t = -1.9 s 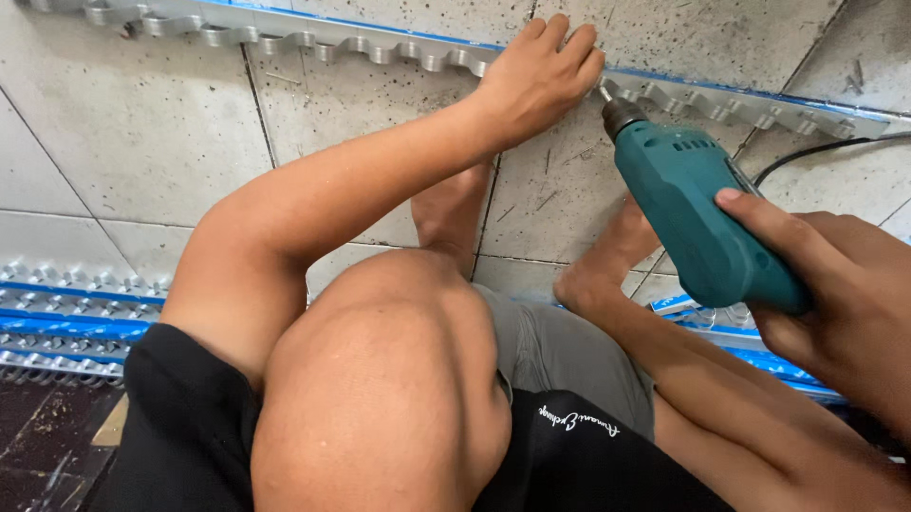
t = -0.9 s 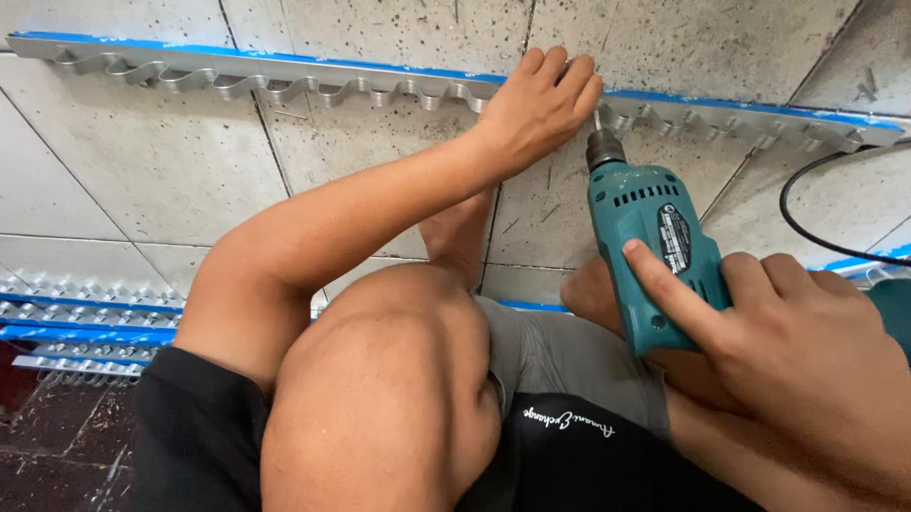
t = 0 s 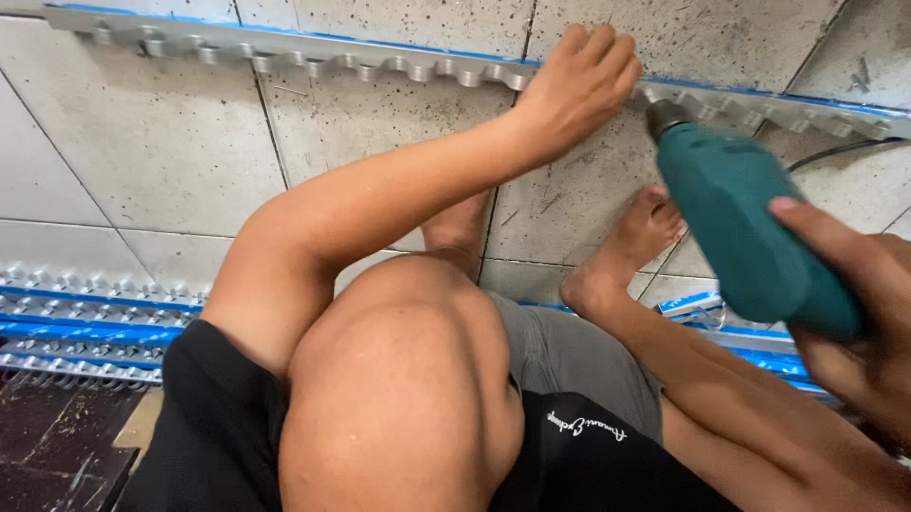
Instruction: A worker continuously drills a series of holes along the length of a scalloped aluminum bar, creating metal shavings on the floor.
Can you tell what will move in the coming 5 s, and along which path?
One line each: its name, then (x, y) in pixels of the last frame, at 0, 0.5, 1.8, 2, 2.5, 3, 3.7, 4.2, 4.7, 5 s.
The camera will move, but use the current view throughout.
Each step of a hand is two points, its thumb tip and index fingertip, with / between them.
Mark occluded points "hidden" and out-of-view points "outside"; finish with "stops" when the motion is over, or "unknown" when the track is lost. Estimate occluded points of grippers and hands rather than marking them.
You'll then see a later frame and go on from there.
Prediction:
teal electric drill: (740, 216) (694, 214) (678, 211) (685, 207) (688, 189) (775, 210) (688, 201) (668, 208) (674, 203) (675, 189)
scalloped aluminum bar with blue film: (491, 70) (476, 65) (490, 62) (504, 59) (506, 64) (533, 67) (505, 63) (512, 66) (523, 58) (533, 63)
left hand: (604, 68)/(619, 59) (562, 64)/(568, 63) (579, 56)/(580, 61) (576, 51)/(578, 63) (576, 54)/(581, 57) (605, 67)/(614, 66) (570, 54)/(570, 65) (581, 57)/(583, 55) (577, 56)/(583, 59) (583, 59)/(585, 63)
right hand: (802, 315)/(781, 205) (763, 284)/(732, 205) (695, 332)/(665, 211) (698, 331)/(665, 204) (743, 263)/(670, 184) (842, 316)/(829, 198) (766, 267)/(721, 184) (707, 311)/(664, 201) (688, 321)/(657, 197) (755, 265)/(669, 182)

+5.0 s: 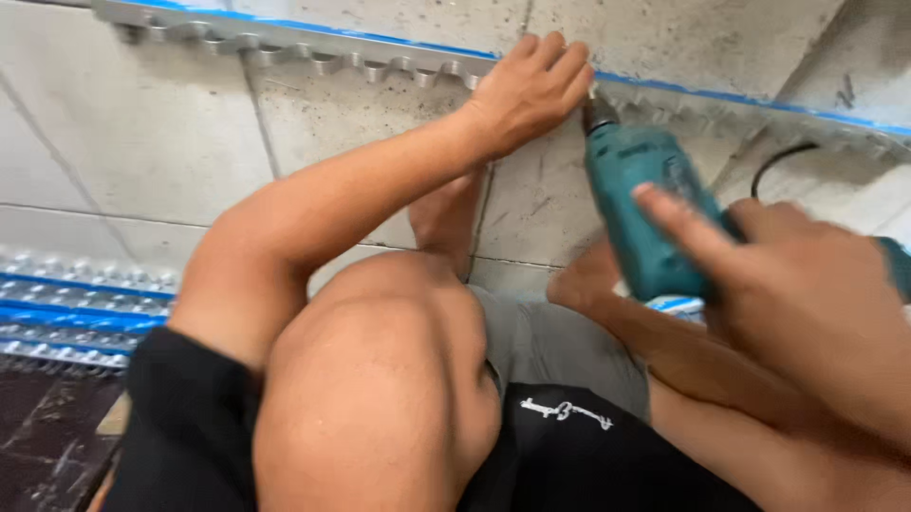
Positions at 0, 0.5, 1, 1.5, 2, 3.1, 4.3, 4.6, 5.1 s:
teal electric drill: (652, 203) (724, 220) (664, 219) (654, 216) (655, 209) (744, 216) (658, 217) (653, 226) (654, 209)
scalloped aluminum bar with blue film: (520, 74) (557, 83) (535, 78) (534, 78) (547, 70) (591, 83) (593, 84) (621, 84) (609, 75)
left hand: (569, 72)/(570, 75) (592, 87)/(608, 67) (555, 65)/(562, 67) (556, 62)/(562, 62) (562, 60)/(567, 63) (600, 70)/(608, 59) (548, 66)/(558, 69) (554, 64)/(567, 63) (556, 58)/(563, 66)
right hand: (725, 278)/(646, 197) (781, 309)/(764, 214) (741, 287)/(693, 212) (742, 315)/(658, 218) (671, 353)/(638, 209) (830, 305)/(785, 218) (723, 308)/(668, 211) (681, 319)/(637, 224) (684, 310)/(636, 207)

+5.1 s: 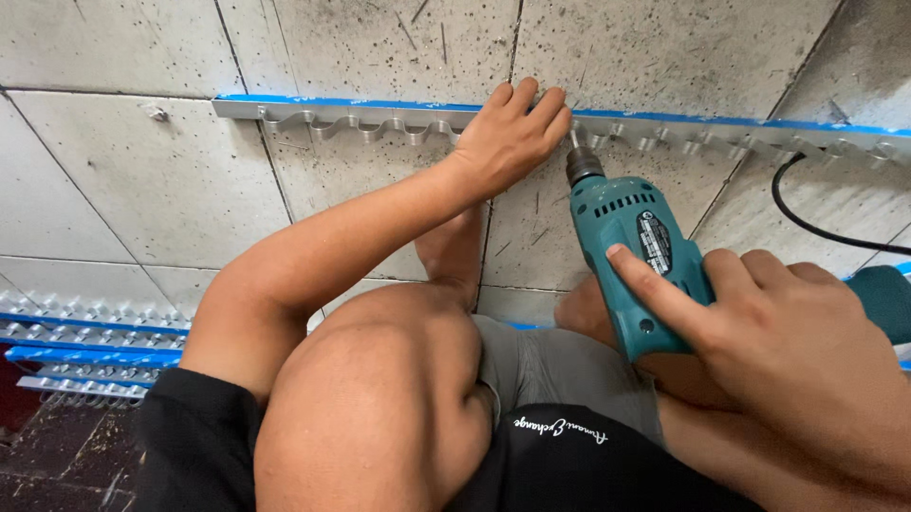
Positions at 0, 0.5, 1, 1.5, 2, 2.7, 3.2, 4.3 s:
teal electric drill: (636, 256) (645, 250) (744, 304) (718, 299) (676, 264) (662, 245) (661, 242) (709, 285)
scalloped aluminum bar with blue film: (594, 125) (626, 130) (680, 134) (652, 126) (649, 125) (645, 121) (654, 118) (700, 140)
left hand: (543, 111)/(550, 118) (542, 123)/(555, 118) (584, 113)/(606, 97) (510, 116)/(522, 85) (554, 93)/(562, 95) (549, 89)/(564, 91) (556, 92)/(568, 92) (558, 97)/(567, 95)
right hand: (670, 352)/(618, 256) (714, 313)/(632, 247) (791, 399)/(784, 297) (785, 382)/(765, 296) (752, 342)/(708, 257) (745, 324)/(666, 235) (733, 313)/(647, 234) (797, 373)/(738, 268)

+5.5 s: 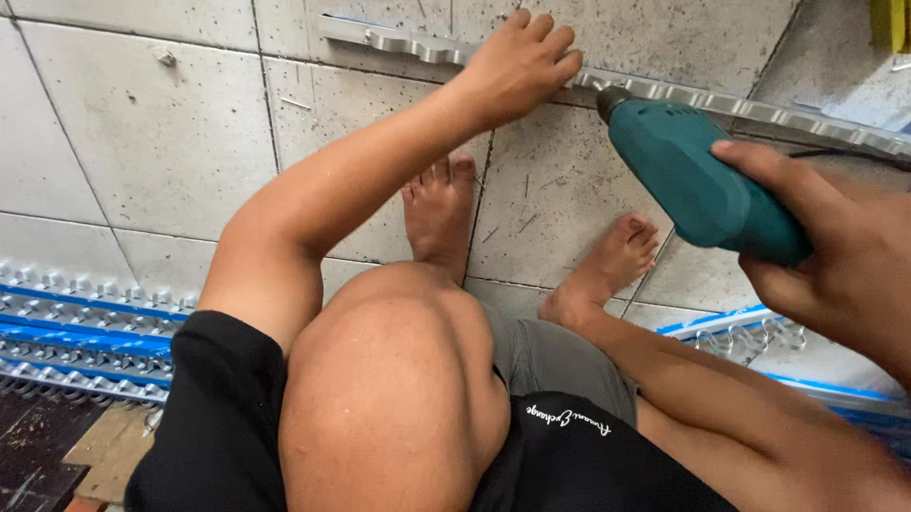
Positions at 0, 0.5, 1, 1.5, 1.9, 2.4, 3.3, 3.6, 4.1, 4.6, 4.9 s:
teal electric drill: (690, 174) (678, 162) (682, 139) (655, 157) (651, 151) (719, 159) (660, 146) (661, 141) (633, 154) (634, 150) (631, 146)
scalloped aluminum bar with blue film: (666, 95) (664, 97) (674, 97) (686, 96) (686, 97) (703, 97) (692, 99) (690, 95) (709, 96) stops
left hand: (555, 74)/(575, 56) (557, 69)/(571, 61) (561, 81)/(573, 55) (559, 66)/(568, 62) (554, 66)/(566, 66) (556, 69)/(582, 58) (529, 57)/(546, 57) (534, 58)/(548, 53) stops
right hand: (761, 257)/(725, 153) (752, 231)/(715, 135) (754, 208)/(708, 101) (729, 230)/(656, 130) (722, 225)/(656, 124) (789, 251)/(746, 128) (735, 214)/(691, 114) (729, 212)/(687, 104) (718, 221)/(631, 137) (716, 212)/(631, 129) (711, 209)/(632, 128)

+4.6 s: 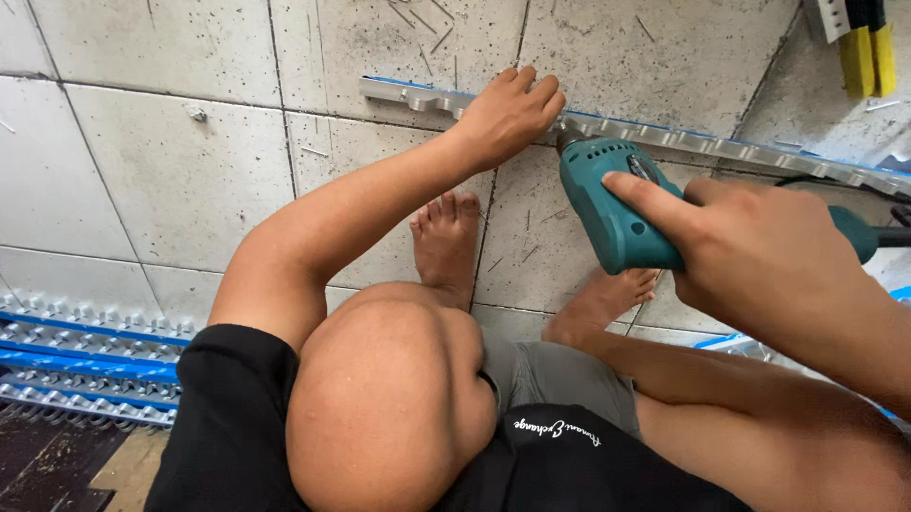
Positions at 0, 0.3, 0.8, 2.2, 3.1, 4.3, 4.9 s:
teal electric drill: (622, 199) (620, 195) (671, 221) (611, 213) (608, 206) (604, 211) (592, 218)
scalloped aluminum bar with blue film: (690, 142) (694, 145) (706, 161) (698, 153) (707, 155) (683, 160) (685, 153)
left hand: (533, 104)/(548, 103) (534, 103)/(549, 100) (559, 129)/(576, 115) (530, 111)/(537, 109) (527, 111)/(534, 115) (498, 112)/(508, 115) (513, 132)/(511, 113)
right hand: (697, 254)/(619, 181) (693, 251)/(619, 180) (745, 298)/(695, 199) (688, 271)/(618, 196) (664, 259)/(597, 190) (675, 268)/(625, 192) (666, 287)/(602, 206)

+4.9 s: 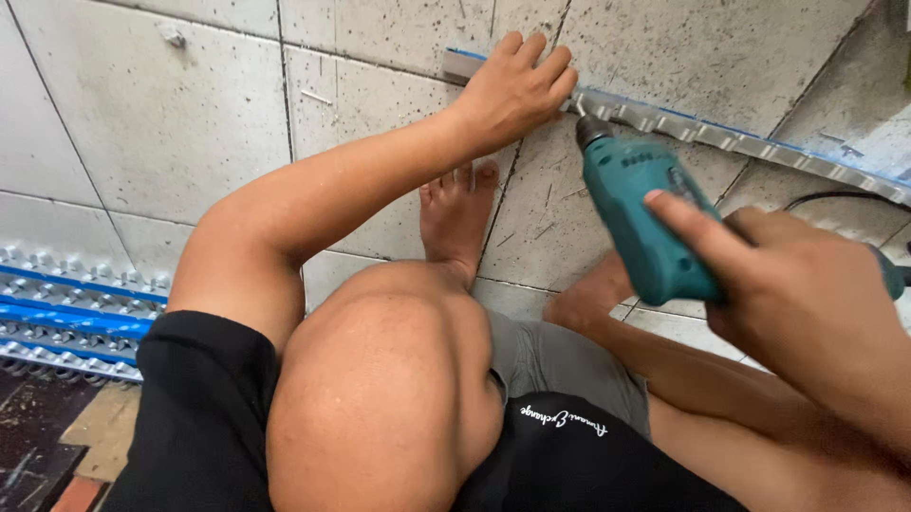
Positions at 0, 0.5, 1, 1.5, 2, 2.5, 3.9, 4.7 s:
teal electric drill: (648, 213) (652, 207) (650, 206) (648, 210) (678, 211) (630, 182) (590, 184) (827, 354)
scalloped aluminum bar with blue film: (752, 146) (758, 136) (760, 146) (764, 167) (765, 164) (747, 148) (726, 144) (777, 177)
left hand: (555, 99)/(558, 77) (556, 70)/(559, 77) (557, 72)/(561, 77) (562, 79)/(569, 73) (534, 110)/(537, 73) (539, 94)/(529, 75) (530, 70)/(526, 70) (505, 144)/(519, 61)
right hand: (719, 295)/(664, 201) (731, 264)/(643, 204) (738, 267)/(653, 193) (720, 264)/(649, 185) (748, 286)/(715, 190) (705, 245)/(659, 161) (659, 243)/(579, 174) (828, 423)/(876, 351)

